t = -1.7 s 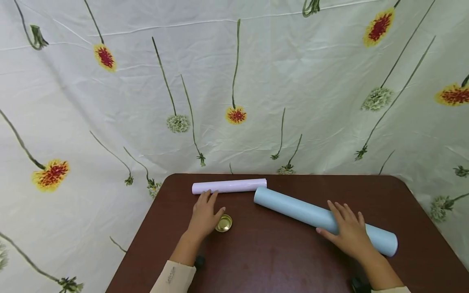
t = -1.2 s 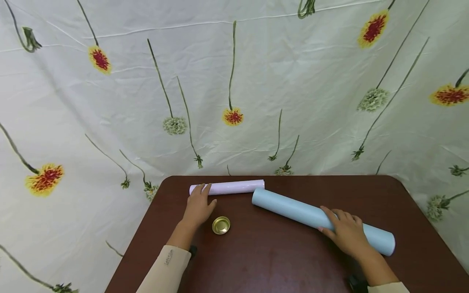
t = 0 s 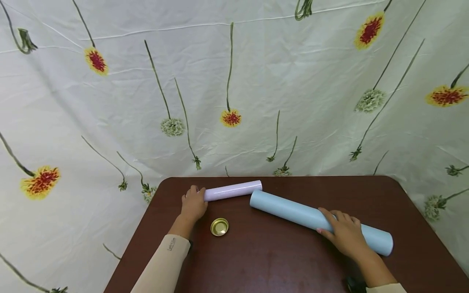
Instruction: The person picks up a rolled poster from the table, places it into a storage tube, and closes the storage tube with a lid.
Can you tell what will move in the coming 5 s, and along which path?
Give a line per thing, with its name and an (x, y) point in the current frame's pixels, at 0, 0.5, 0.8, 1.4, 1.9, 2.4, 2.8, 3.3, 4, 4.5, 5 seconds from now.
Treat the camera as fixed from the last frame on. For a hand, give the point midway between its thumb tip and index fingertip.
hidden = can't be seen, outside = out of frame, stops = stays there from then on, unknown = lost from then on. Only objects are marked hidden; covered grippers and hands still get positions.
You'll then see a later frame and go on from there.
lavender rolled poster: (226, 192) (225, 193) (224, 194) (221, 197) (221, 195) (218, 195) (217, 195) (221, 201) (223, 207) (224, 212) (223, 213)
light blue storage tube: (319, 221) (319, 221) (319, 221) (319, 222) (319, 219) (322, 215) (326, 212) (331, 212) (337, 213) (338, 214) (339, 216)
left hand: (197, 194) (197, 196) (196, 199) (194, 204) (192, 206) (189, 208) (189, 210) (190, 215) stops

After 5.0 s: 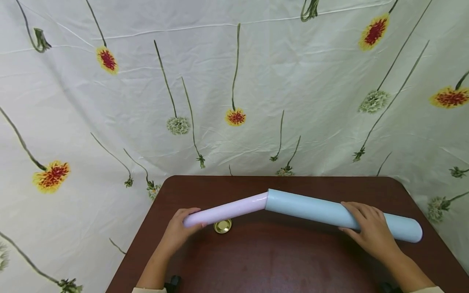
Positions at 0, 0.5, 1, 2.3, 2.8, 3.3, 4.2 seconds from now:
light blue storage tube: (342, 216) (342, 218) (342, 219) (337, 226) (334, 227) (332, 229) (330, 232)
left hand: (194, 216) (191, 213) (186, 208) (183, 203) (184, 202) stops
right hand: (332, 216) (333, 219) (333, 221) (326, 226) (324, 228) (322, 230) (319, 232)

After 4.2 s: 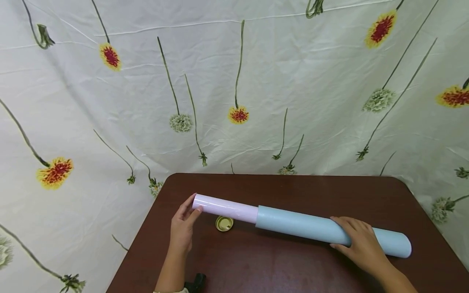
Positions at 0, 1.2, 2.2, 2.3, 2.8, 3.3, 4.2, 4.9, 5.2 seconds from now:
light blue storage tube: (332, 231) (327, 232) (324, 231) (324, 231) (322, 230) (320, 230) (318, 229) stops
left hand: (189, 200) (197, 204) (200, 205) (201, 206) (203, 206) (207, 206) (213, 209) (217, 210) (219, 211)
right hand: (321, 231) (317, 232) (313, 232) (313, 232) (312, 231) (310, 230) (308, 230) stops

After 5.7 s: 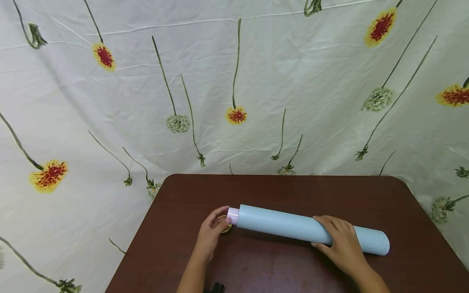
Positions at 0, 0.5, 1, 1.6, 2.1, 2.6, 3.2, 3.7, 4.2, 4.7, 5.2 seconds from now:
left hand: (220, 213) (224, 213) (227, 215) (227, 216) (225, 216) (216, 214) (219, 222) (220, 225) (218, 225) (221, 219) (221, 215)

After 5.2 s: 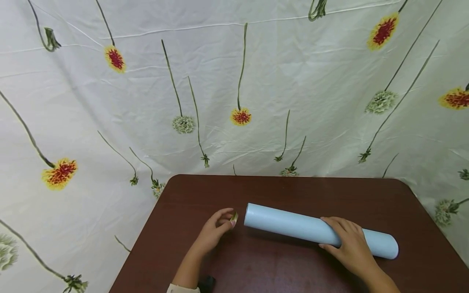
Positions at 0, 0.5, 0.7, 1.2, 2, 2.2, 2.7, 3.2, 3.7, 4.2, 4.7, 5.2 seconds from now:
light blue storage tube: (320, 231) (319, 231) (317, 231) (315, 234) (310, 236) (308, 237) (306, 238) (306, 238) (306, 238) (302, 234) (294, 228) (287, 226)
left hand: (225, 214) (226, 213) (228, 213) (229, 214) (230, 212) (230, 215) (237, 217) (236, 219) (235, 219) (231, 216) (223, 211) (217, 213)

